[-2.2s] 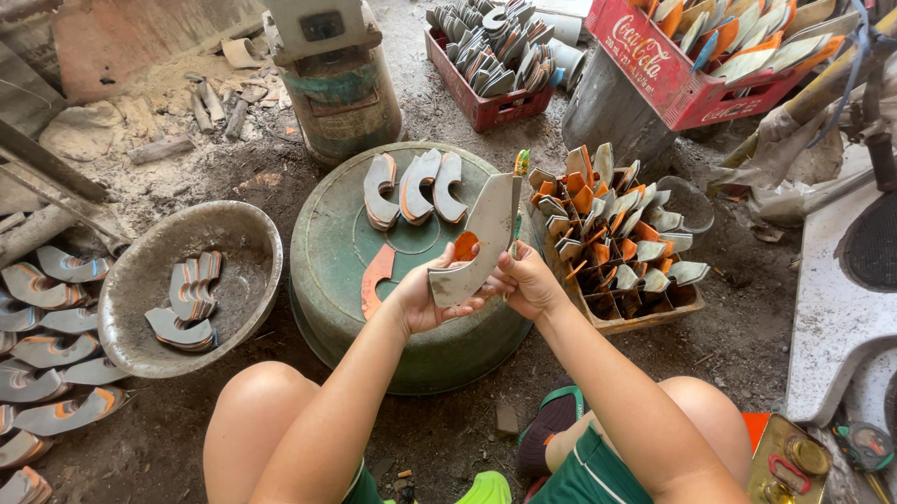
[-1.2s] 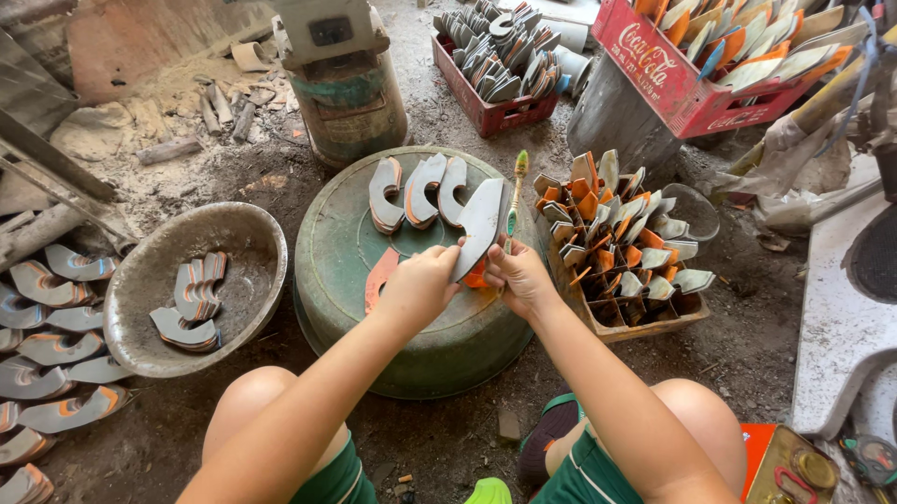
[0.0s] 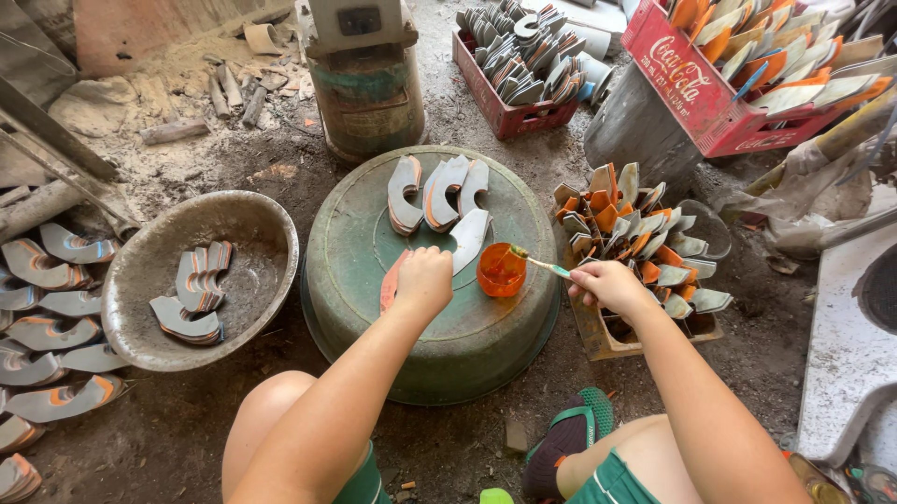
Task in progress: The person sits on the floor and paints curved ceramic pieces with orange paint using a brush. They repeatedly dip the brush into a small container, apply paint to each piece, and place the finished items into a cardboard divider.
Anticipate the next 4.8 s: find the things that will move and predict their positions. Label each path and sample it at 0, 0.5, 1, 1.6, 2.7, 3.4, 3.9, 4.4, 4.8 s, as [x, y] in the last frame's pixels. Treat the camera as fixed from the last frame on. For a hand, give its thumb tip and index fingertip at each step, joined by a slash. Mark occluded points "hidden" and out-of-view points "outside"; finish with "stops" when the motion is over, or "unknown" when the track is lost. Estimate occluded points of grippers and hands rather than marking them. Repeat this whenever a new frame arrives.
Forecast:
grey curved flat piece: [461, 252] [464, 248] [466, 254] [462, 252] [487, 253] [485, 254] [495, 256] [494, 257] [487, 251]
green and white toothbrush: [552, 267] [543, 265] [535, 258] [556, 271] [542, 261] [537, 267] [549, 250] [531, 255] [534, 258]
left hand: [438, 276]/[443, 269] [440, 274]/[445, 267] [440, 279]/[447, 271] [442, 277]/[445, 267] [461, 279]/[471, 254] [455, 275]/[467, 258] [465, 277]/[478, 255] stops
right hand: [573, 274]/[567, 282] [559, 271]/[559, 269] [545, 259]/[545, 263] [575, 291]/[570, 284] [551, 280]/[550, 271] [556, 281]/[551, 275] [554, 270]/[554, 263] stops

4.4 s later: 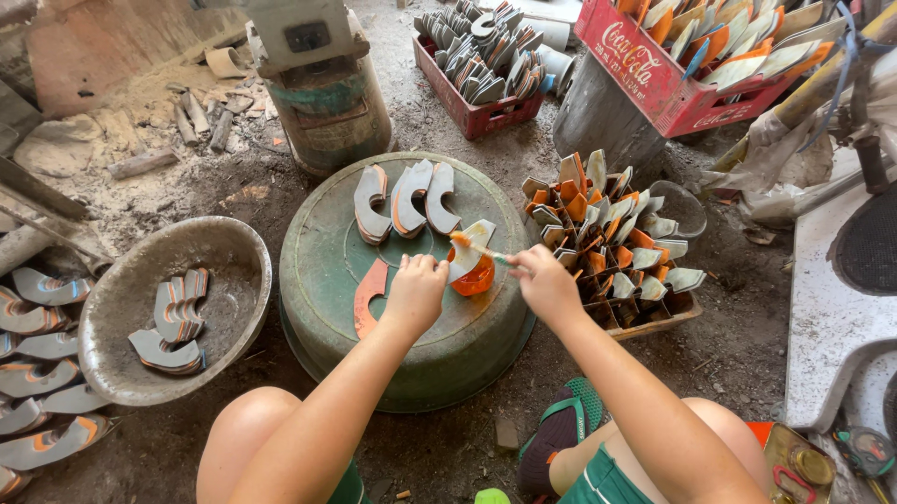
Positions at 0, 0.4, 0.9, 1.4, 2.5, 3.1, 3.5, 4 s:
grey curved flat piece: [461, 262] [454, 257] [453, 254] [458, 266] [448, 254] [440, 247] stops
green and white toothbrush: [498, 256] [501, 258] [507, 242] [505, 245] [511, 241] [487, 261] [503, 248] [488, 263]
left hand: [432, 285]/[444, 262] [429, 285]/[440, 260] [423, 283]/[433, 250] [418, 280]/[430, 264] [426, 280]/[424, 259] [429, 276]/[419, 248] stops

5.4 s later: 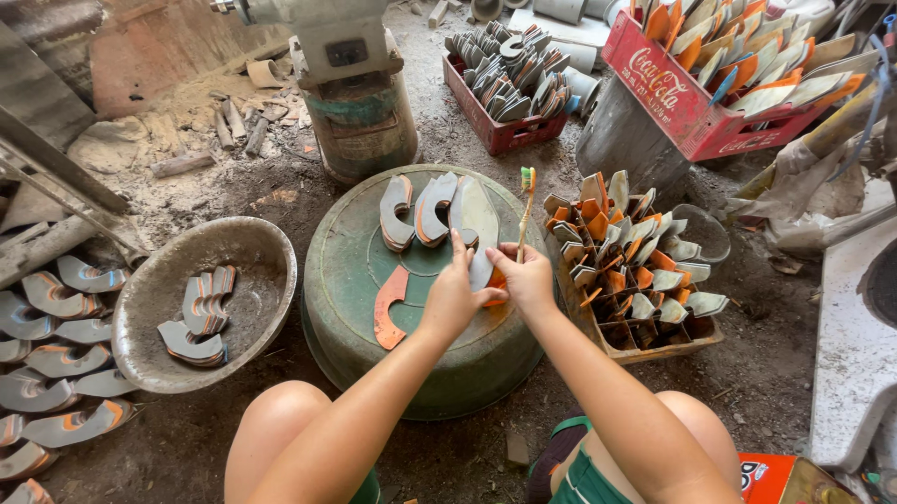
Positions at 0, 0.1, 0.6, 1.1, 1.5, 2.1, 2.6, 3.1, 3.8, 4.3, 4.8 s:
grey curved flat piece: [484, 239] [483, 239] [507, 278] [475, 275] [441, 261] [438, 259] [440, 258] [440, 255] [435, 254] [435, 255] [449, 254]
green and white toothbrush: [524, 221] [525, 218] [529, 238] [529, 237] [517, 277] [529, 281] [513, 302] [519, 309] [516, 311] [511, 309] [472, 294]
left hand: [502, 293]/[448, 229] [501, 282]/[437, 224] [464, 294]/[488, 251] [450, 308]/[448, 275] [441, 300]/[417, 286] [447, 297]/[415, 279] [448, 295]/[420, 276] [449, 293]/[418, 277] [442, 289]/[415, 275] [447, 291]/[415, 274] [453, 293]/[429, 274]
right hand: [491, 249]/[496, 246] [496, 250]/[499, 246] [518, 282]/[516, 276] [519, 256]/[517, 257] [516, 281]/[516, 281] [541, 295]/[540, 283] [523, 320]/[524, 308] [529, 316]/[518, 313] [525, 321]/[529, 309] [525, 317]/[528, 302] [489, 313]/[489, 300]

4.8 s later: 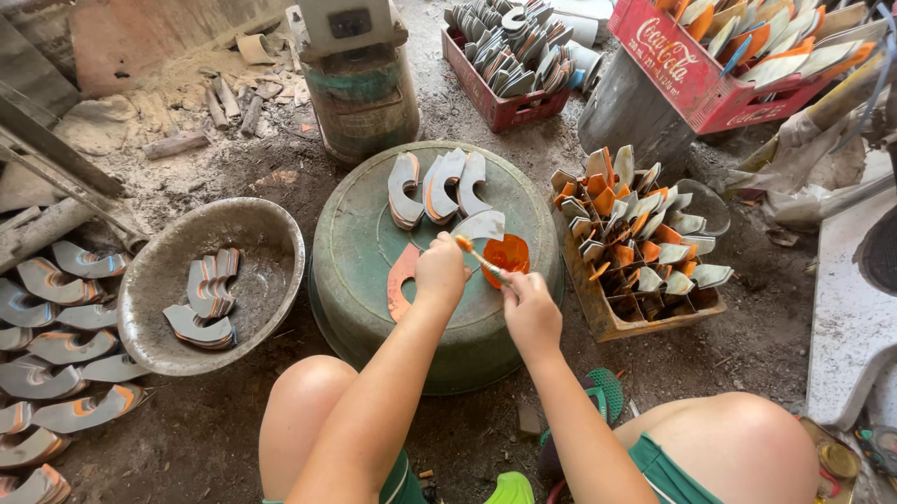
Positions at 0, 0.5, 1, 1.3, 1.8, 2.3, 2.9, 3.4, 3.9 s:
green and white toothbrush: [492, 267] [494, 264] [525, 255] [521, 265] [525, 261] [518, 258] [547, 267] [535, 263] [540, 259]
right hand: [509, 286]/[509, 274] [511, 282]/[511, 272] [528, 274]/[530, 266] [528, 287]/[529, 277] [532, 280]/[535, 269] [526, 281]/[527, 269] [548, 286]/[552, 277] [539, 287]/[542, 276] [539, 278]/[541, 269]

